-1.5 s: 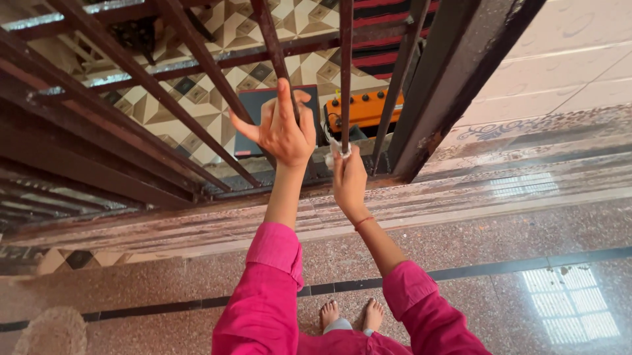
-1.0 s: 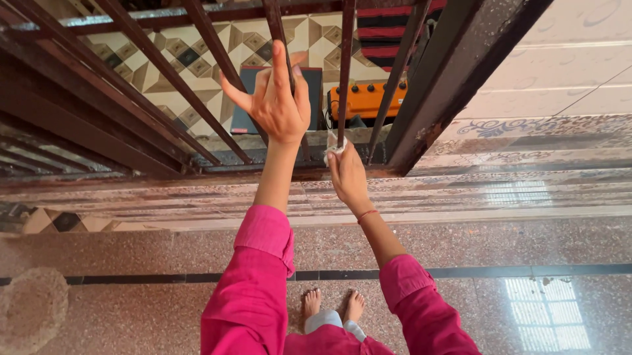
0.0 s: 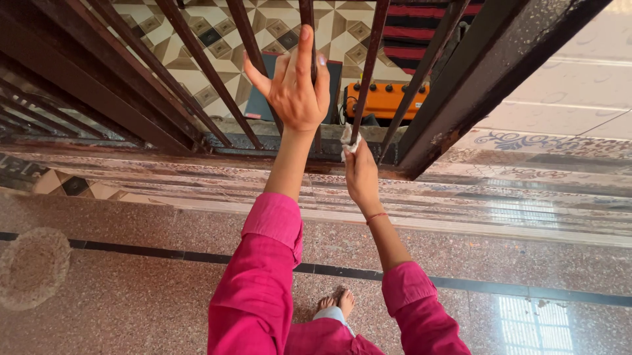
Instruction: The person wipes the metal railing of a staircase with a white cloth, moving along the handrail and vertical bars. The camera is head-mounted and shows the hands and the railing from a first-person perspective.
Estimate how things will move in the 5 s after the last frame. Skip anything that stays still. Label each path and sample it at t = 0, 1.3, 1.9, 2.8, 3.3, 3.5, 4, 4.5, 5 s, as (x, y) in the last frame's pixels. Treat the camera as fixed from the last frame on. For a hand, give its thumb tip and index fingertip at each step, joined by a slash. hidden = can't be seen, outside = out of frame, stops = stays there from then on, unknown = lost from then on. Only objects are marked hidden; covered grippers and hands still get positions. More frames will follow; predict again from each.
white cleaning cloth: (349, 142) hidden outside outside (377, 32) (369, 75) (376, 65) (369, 30) (370, 36)
right hand: (348, 148)/(353, 131) outside outside outside (377, 53)/(383, 45) (374, 86)/(378, 83) (360, 67)/(388, 61) (363, 40)/(380, 17) (379, 46)/(379, 25)

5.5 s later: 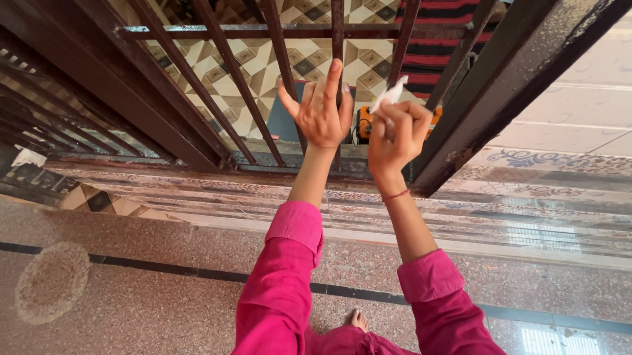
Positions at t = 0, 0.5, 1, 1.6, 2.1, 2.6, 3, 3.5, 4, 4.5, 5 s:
white cleaning cloth: (389, 96) (402, 65) (425, 14) (397, 25) (395, 46) (393, 63) (381, 109) (370, 153) (368, 173) (390, 181) (406, 198)
left hand: (344, 83)/(332, 61) (343, 85)/(333, 61) (344, 86)/(335, 60) (343, 83)/(334, 57) (344, 85)/(335, 61) (342, 85)/(332, 60) (344, 83)/(333, 60) (345, 82)/(334, 59) (347, 80)/(343, 61) (345, 79)/(350, 62) (341, 88)/(340, 62)
right hand: (380, 105)/(385, 102) (401, 3)/outside (414, 49)/(427, 34) (393, 25)/(395, 10) (396, 23)/(392, 12) (380, 85)/(380, 68) (371, 123)/(371, 113) (364, 166)/(363, 155) (376, 171)/(378, 164) (398, 186)/(392, 173) (435, 193)/(410, 186)

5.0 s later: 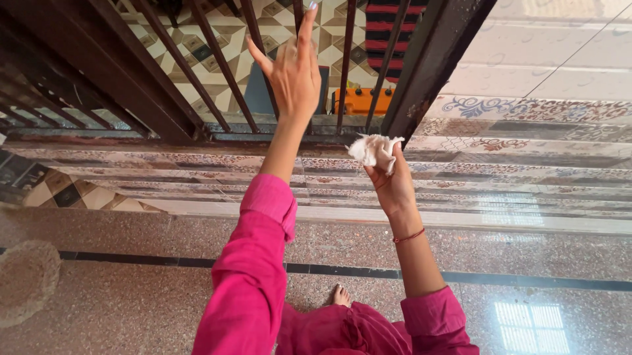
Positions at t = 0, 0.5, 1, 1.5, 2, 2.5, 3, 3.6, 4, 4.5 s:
white cleaning cloth: (375, 152) (365, 166) (247, 14) outside outside outside (312, 33) outside (301, 12) (302, 55)
left hand: (310, 45)/(306, 13) (357, 168)/(356, 166) (232, 38)/(232, 45) outside outside outside (305, 46)/(295, 29) (303, 3)/outside (287, 3)/outside (293, 55)/(303, 50)
right hand: (400, 144)/(379, 142) (385, 148)/(378, 147) (358, 33)/(366, 23) (363, 15)/(362, 20) (361, 15)/(362, 18) (372, 23)/(373, 22) (381, 23)/(381, 26) stops

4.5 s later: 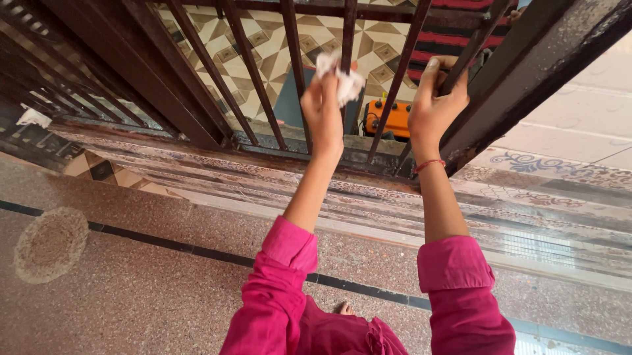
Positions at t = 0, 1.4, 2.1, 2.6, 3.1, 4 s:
white cleaning cloth: (342, 79) (345, 111) (318, 156) (346, 59) (370, 39) (354, 87)
left hand: (333, 79)/(343, 73) (349, 116)/(335, 102) (317, 160)/(314, 151) (322, 75)/(350, 52) (368, 39)/(342, 21) (354, 92)/(337, 73)

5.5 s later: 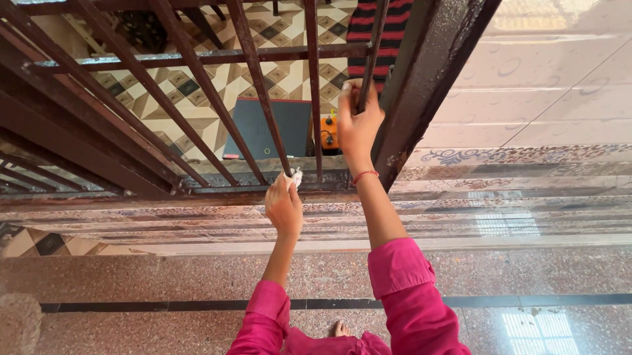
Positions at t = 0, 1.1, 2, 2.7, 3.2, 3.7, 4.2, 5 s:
white cleaning cloth: (293, 178) (292, 182) (272, 91) (291, 176) (271, 196) (230, 111) (215, 82) (235, 126)
left hand: (291, 183)/(285, 171) (289, 183)/(281, 178) (273, 93)/(263, 85) (291, 178)/(283, 168) (268, 200)/(260, 184) (229, 116)/(199, 98) (207, 75)/(209, 78) (234, 128)/(220, 120)

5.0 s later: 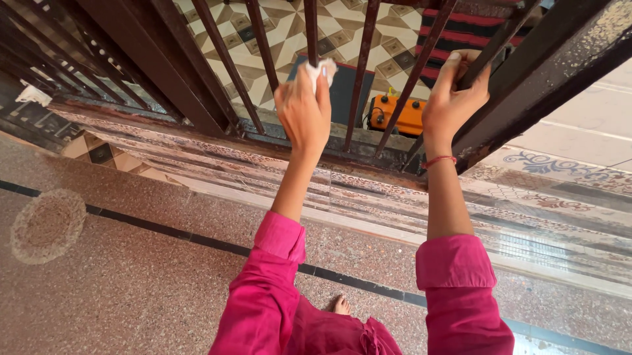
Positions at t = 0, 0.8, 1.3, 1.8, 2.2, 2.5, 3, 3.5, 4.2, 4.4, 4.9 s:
white cleaning cloth: (320, 72) (323, 136) (321, 141) (324, 108) (328, 26) (325, 32) (325, 97) (324, 123) (321, 138) (321, 139) (323, 144)
left hand: (319, 74)/(306, 63) (322, 134)/(317, 127) (317, 141)/(314, 128) (314, 106)/(319, 96) (303, 8)/(321, 27) (315, 30)/(330, 32) (317, 92)/(326, 93) (319, 121)/(321, 116) (321, 137)/(315, 127) (321, 138)/(315, 128) (323, 147)/(319, 135)
right hand: (456, 53)/(453, 58) (458, 53)/(455, 58) (460, 54)/(455, 59) (458, 51)/(454, 55) (458, 52)/(453, 56) (460, 51)/(455, 57) (458, 54)/(453, 58) (459, 51)/(454, 57) (460, 51)/(455, 56) (461, 53)/(458, 58) (479, 62)/(473, 65)

